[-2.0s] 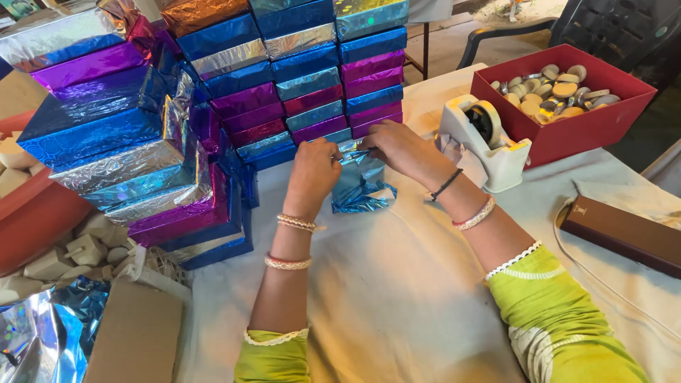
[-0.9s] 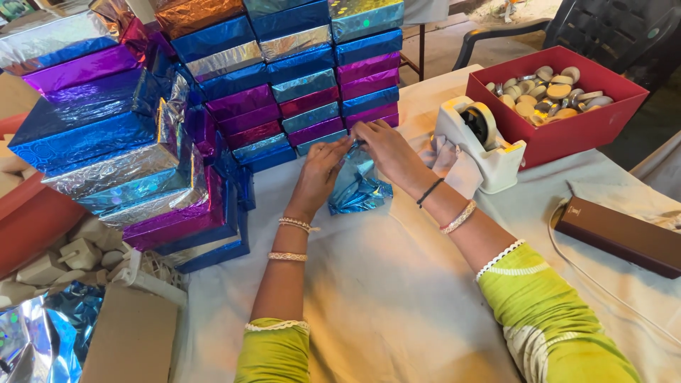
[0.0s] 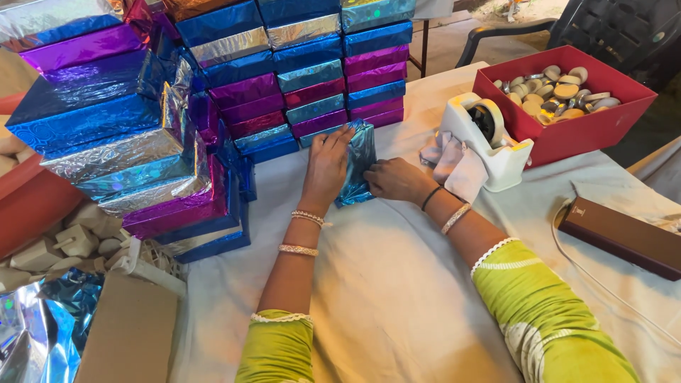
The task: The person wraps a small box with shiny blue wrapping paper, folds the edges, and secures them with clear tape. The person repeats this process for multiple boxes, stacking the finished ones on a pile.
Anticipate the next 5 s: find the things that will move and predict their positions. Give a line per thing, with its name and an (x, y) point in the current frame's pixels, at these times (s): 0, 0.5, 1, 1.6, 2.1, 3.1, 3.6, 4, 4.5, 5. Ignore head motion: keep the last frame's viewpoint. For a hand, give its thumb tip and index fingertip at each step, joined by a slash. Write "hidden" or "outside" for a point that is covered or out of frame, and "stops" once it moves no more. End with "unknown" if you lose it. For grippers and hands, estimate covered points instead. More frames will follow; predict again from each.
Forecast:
right hand: (371, 186)/(377, 183) (371, 189)/(374, 186) (377, 169)/(387, 167) (364, 141)/(358, 128) (361, 141)/(363, 132) (372, 141)/(362, 135) (372, 138)/(366, 135) (425, 131)/(417, 120) (541, 139)/(542, 136) (512, 131)/(519, 131)

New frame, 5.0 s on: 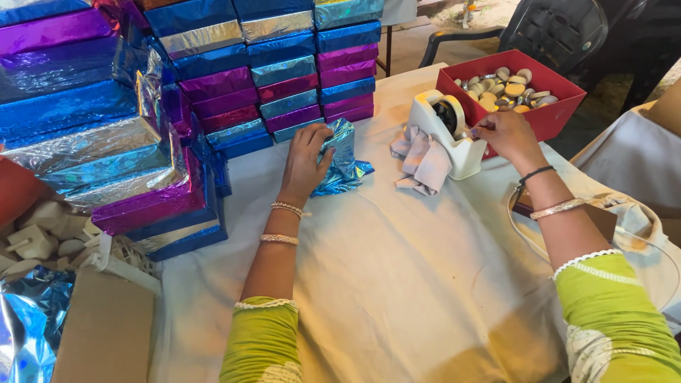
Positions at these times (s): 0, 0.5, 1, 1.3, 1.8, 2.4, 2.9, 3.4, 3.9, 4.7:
piece of clear tape: (468, 132) (479, 126) (482, 145) (481, 147) (482, 149) (482, 152) (364, 127) (340, 129) (342, 130) hidden
right hand: (475, 132)/(481, 131) (490, 131)/(491, 128) (485, 149)/(483, 151) (484, 150)/(482, 152) (483, 150)/(482, 152) (478, 157)/(481, 159) (367, 128)/(371, 131) (347, 130)/(348, 129) (350, 135)/(353, 123) (348, 142)/(338, 130)

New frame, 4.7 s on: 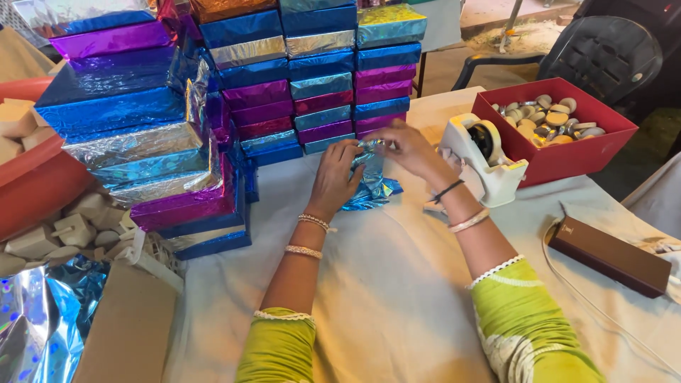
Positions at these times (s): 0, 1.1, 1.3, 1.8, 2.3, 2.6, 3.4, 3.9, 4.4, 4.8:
small box in shiny light blue wrapping paper: (368, 176) (364, 177) (365, 176) (363, 177) (363, 177) (364, 175) (365, 174) (366, 170) (361, 166) (356, 164)
left hand: (363, 168)/(360, 151) (359, 168)/(343, 151) (359, 169)/(340, 152) (345, 161)/(342, 155) (345, 157)/(342, 147) (342, 152)/(341, 148) (352, 174)/(346, 156) (345, 162)/(345, 144) stops
right hand: (376, 149)/(368, 137) (365, 160)/(362, 145) (366, 160)/(364, 145) (368, 161)/(365, 147) (370, 160)/(366, 147) (371, 158)/(366, 146) (370, 157)/(367, 145) (370, 152)/(368, 139) (407, 111)/(409, 102) (509, 145)/(515, 142)

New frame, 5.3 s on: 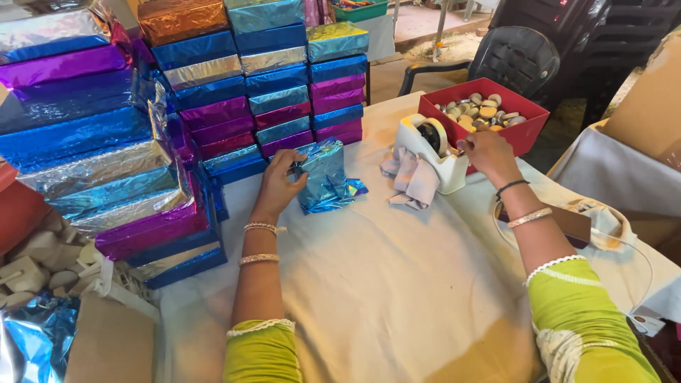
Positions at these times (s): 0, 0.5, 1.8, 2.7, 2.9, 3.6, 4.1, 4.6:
small box in shiny light blue wrapping paper: (323, 177) (323, 176) (326, 176) (328, 182) (328, 182) (329, 181) (317, 169) (296, 134)
piece of clear tape: hidden (454, 147) (460, 161) (314, 152) (316, 153) (317, 152) hidden hidden
left hand: (308, 175)/(304, 156) (308, 175)/(305, 155) (312, 175)/(308, 154) (314, 177)/(308, 154) (316, 176)/(309, 156) (315, 177)/(312, 153) (296, 168)/(283, 153) (276, 163)/(258, 157)
right hand: (459, 143)/(464, 144) (459, 146)/(464, 146) (457, 166)/(461, 166) (316, 150)/(320, 146) (319, 151)/(320, 148) (320, 158)/(322, 141) (348, 119)/(351, 129) (309, 183)/(311, 177)

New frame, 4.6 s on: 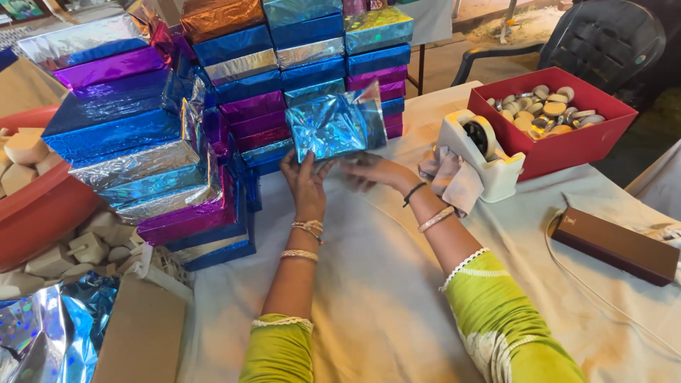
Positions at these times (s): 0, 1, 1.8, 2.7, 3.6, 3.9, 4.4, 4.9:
small box in shiny light blue wrapping paper: (332, 126) (343, 160) (342, 173) (345, 176) (344, 178) (345, 179) (342, 180) (339, 181)
left hand: (310, 155)/(294, 148) (334, 163)/(321, 141) (332, 171)/(312, 125) (329, 167)/(330, 159) (324, 158)/(324, 148) (326, 158)/(325, 147) (325, 155)/(313, 140) (324, 152)/(308, 138)
right hand: (343, 176)/(347, 169) (358, 159)/(354, 134) (350, 161)/(349, 134) (342, 147)/(353, 130) (334, 166)/(344, 131) (335, 160)/(346, 135) (334, 162)/(344, 138) (328, 164)/(342, 140)

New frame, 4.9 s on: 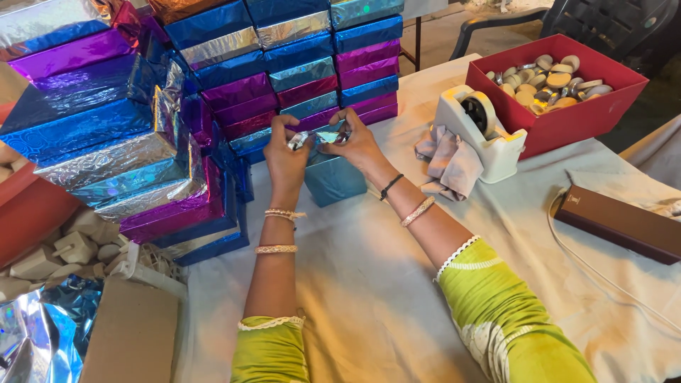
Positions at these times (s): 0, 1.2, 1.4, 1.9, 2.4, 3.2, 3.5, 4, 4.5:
left hand: (314, 137)/(296, 122) (298, 147)/(290, 124) (290, 136)/(278, 114) (320, 152)/(296, 125) stops
right hand: (319, 149)/(332, 123) (318, 149)/(333, 124) (319, 147)/(333, 123) (323, 148)/(336, 123) (332, 121)/(342, 104) (333, 116)/(355, 106) (336, 143)/(343, 108) (345, 131)/(340, 103) (340, 136)/(363, 120)

